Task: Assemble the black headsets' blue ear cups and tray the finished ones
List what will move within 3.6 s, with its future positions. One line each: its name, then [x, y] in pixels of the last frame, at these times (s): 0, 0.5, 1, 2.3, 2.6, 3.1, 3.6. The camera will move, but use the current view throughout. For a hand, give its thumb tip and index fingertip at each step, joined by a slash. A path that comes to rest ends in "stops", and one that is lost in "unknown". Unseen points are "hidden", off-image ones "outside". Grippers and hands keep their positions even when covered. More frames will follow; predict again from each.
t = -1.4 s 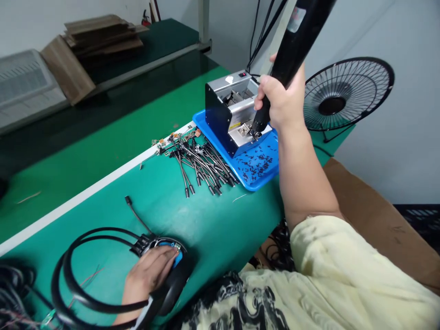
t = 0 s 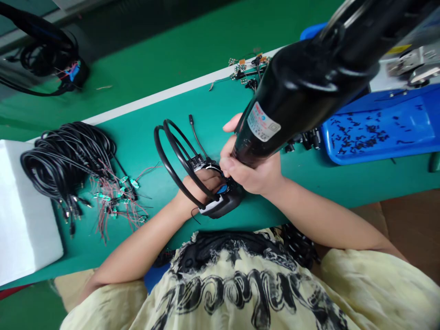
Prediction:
black headset with blue ear cup and microphone: [201, 176] [202, 176] [203, 176] [199, 183] [191, 188] [185, 194] [183, 194]
black electric screwdriver: [302, 92] [300, 94] [298, 96] hidden [391, 110] hidden hidden
left hand: [223, 185]/[228, 183] [220, 184]/[230, 181] [222, 184]/[227, 181] [219, 207]/[227, 191] [214, 208]/[222, 188] [220, 216]/[228, 200] [222, 214]/[227, 198]

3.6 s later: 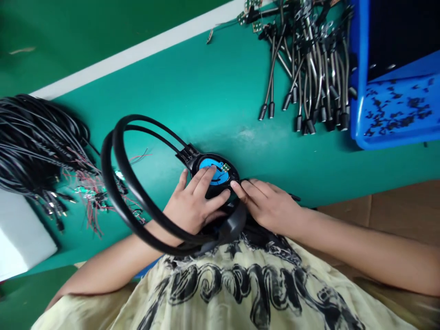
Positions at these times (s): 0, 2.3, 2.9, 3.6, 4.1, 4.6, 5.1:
black headset with blue ear cup and microphone: [179, 191] [237, 184] [242, 200] [239, 202] [239, 202] [241, 201] [237, 198]
coiled black cable with circuit board: hidden [25, 242] [142, 137] [110, 152] [117, 146] [127, 137] [132, 136]
left hand: [223, 207]/[229, 189] [12, 274]/outside [193, 189]/[187, 175] [186, 210]/[189, 206] [202, 202]/[199, 183] [213, 192]/[218, 176] [223, 192]/[226, 171]
right hand: [247, 200]/[233, 185] [244, 147]/[237, 129] [277, 217]/[266, 202] [186, 214]/[187, 197] [196, 205]/[202, 190] [211, 184]/[218, 179] [220, 185]/[226, 172]

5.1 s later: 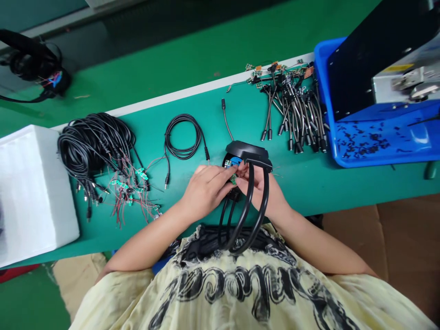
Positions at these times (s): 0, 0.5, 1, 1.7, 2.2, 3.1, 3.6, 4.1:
black headset with blue ear cup and microphone: [245, 191] [247, 191] [258, 176] [245, 194] [243, 195] [232, 199] [233, 197] [229, 186]
left hand: [235, 186]/[238, 169] [232, 184]/[233, 168] [242, 174]/[241, 167] [240, 180]/[241, 176] [246, 177]/[242, 169] [247, 173]/[248, 166] stops
right hand: [233, 180]/[238, 172] [226, 179]/[232, 171] [257, 164]/[251, 152] [251, 170]/[238, 156] [255, 183]/[251, 160] [251, 182]/[247, 160] [259, 181]/[258, 156] unknown

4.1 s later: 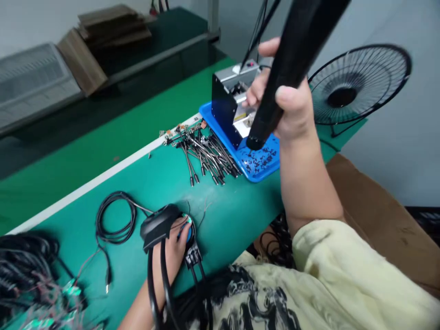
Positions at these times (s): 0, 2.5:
black electric screwdriver: [292, 60] [384, 4]
right hand: [274, 82]/[266, 42] [329, 75]/[290, 64]

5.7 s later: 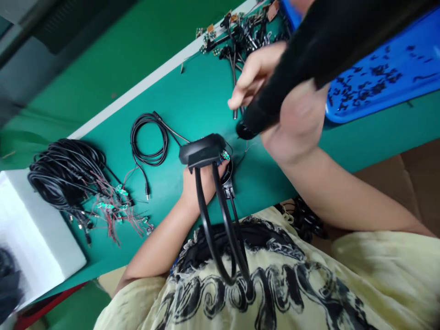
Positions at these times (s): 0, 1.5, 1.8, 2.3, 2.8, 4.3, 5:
black headset with blue ear cup and microphone: [214, 197] [229, 195] [224, 196] [235, 188] [229, 187] [220, 169] [159, 43]
coiled black cable with circuit board: [150, 140] [152, 148] [148, 156] [154, 161] [156, 159] [156, 159] [91, 114]
left hand: [227, 163]/[219, 158] [188, 171]/[192, 166] [184, 178]/[191, 169] [198, 186]/[205, 175] [213, 168]/[218, 152] [214, 159]/[211, 129] [46, 68]/[60, 70]

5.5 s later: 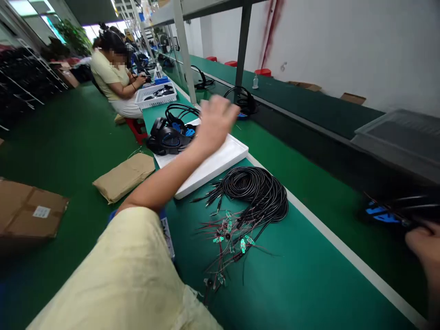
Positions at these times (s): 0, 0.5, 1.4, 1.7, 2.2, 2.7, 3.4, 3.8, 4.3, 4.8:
black headset with blue ear cups: [182, 122] [186, 103] outside outside outside outside outside outside outside outside
left hand: [231, 123]/[236, 114] [194, 63]/[188, 63] outside outside outside outside outside outside outside outside

